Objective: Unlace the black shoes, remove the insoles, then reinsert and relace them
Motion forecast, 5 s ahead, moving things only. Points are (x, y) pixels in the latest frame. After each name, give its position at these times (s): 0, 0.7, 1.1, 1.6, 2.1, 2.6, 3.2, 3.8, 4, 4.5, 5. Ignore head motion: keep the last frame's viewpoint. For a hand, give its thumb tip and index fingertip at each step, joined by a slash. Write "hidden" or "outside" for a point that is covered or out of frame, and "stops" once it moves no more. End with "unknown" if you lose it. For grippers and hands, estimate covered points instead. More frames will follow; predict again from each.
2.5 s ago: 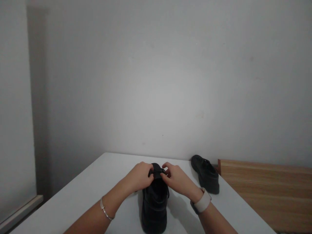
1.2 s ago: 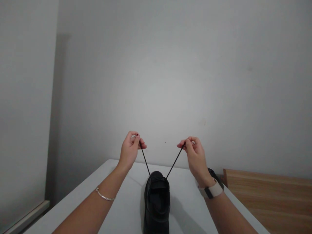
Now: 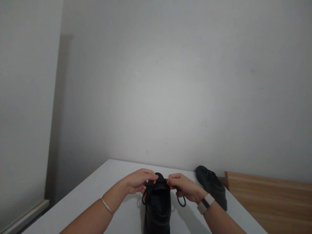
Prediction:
black shoelace: (160, 182) (160, 182) (162, 179) (162, 174) (159, 174) (158, 179) (157, 179) (157, 182) (158, 182) stops
left hand: (158, 177)/(154, 182) (153, 174)/(152, 179) (160, 172)/(161, 180) (161, 171)/(163, 176) (139, 159)/(141, 154) (134, 159)/(137, 158) (144, 167)/(146, 169) (150, 184)/(152, 185) (150, 185)/(152, 185) (152, 184)/(153, 184) (152, 184)/(153, 185)
right hand: (168, 184)/(174, 186) (170, 183)/(172, 190) (167, 174)/(167, 182) (165, 172)/(162, 178) (183, 164)/(181, 160) (186, 166)/(184, 164) (178, 172)/(178, 174) (167, 184)/(168, 186) stops

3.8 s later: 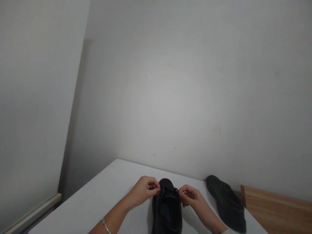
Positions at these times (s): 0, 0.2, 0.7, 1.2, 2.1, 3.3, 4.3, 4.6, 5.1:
left hand: (160, 191)/(162, 191) (160, 191)/(162, 192) (163, 191)/(163, 191) (163, 191)/(163, 192) (163, 191)/(163, 193) (164, 192)/(164, 193) (171, 181)/(172, 184) (163, 153)/(162, 155) (166, 190)/(161, 198)
right hand: (179, 193)/(179, 196) (179, 195)/(180, 196) (180, 194)/(180, 195) (181, 195)/(181, 196) (184, 197)/(184, 199) (182, 197)/(178, 199) (178, 182)/(174, 185) (198, 158)/(195, 162) (179, 193)/(186, 204)

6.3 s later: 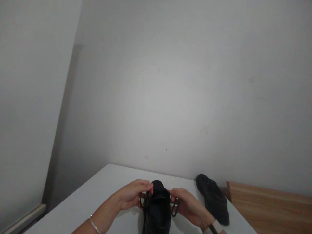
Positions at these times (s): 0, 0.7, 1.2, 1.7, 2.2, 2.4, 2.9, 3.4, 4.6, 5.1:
black shoelace: (160, 192) (163, 182) (159, 185) (159, 189) (160, 191) (160, 191) (160, 192) (161, 193) (165, 184) (165, 184)
left hand: (153, 186)/(152, 193) (163, 175)/(167, 185) (144, 171)/(146, 163) (148, 182)/(151, 182) (150, 193)/(152, 194) (148, 194)/(152, 195) (153, 196)/(153, 197) (152, 198)/(159, 195) (166, 175)/(163, 175) (164, 181)/(164, 184)
right hand: (171, 193)/(173, 201) (167, 177)/(163, 188) (183, 177)/(181, 171) (173, 191)/(173, 191) (170, 196)/(171, 196) (169, 195)/(171, 197) (169, 197)/(170, 198) (170, 199)/(164, 195) (166, 175)/(166, 176) (166, 176)/(166, 177)

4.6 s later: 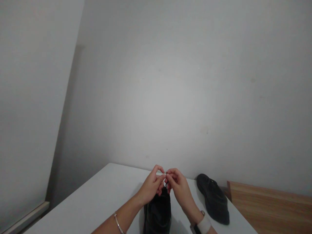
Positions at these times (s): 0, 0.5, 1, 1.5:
left hand: (166, 174)/(163, 174) (165, 180)/(165, 183) (167, 182)/(167, 192) (168, 186)/(168, 191)

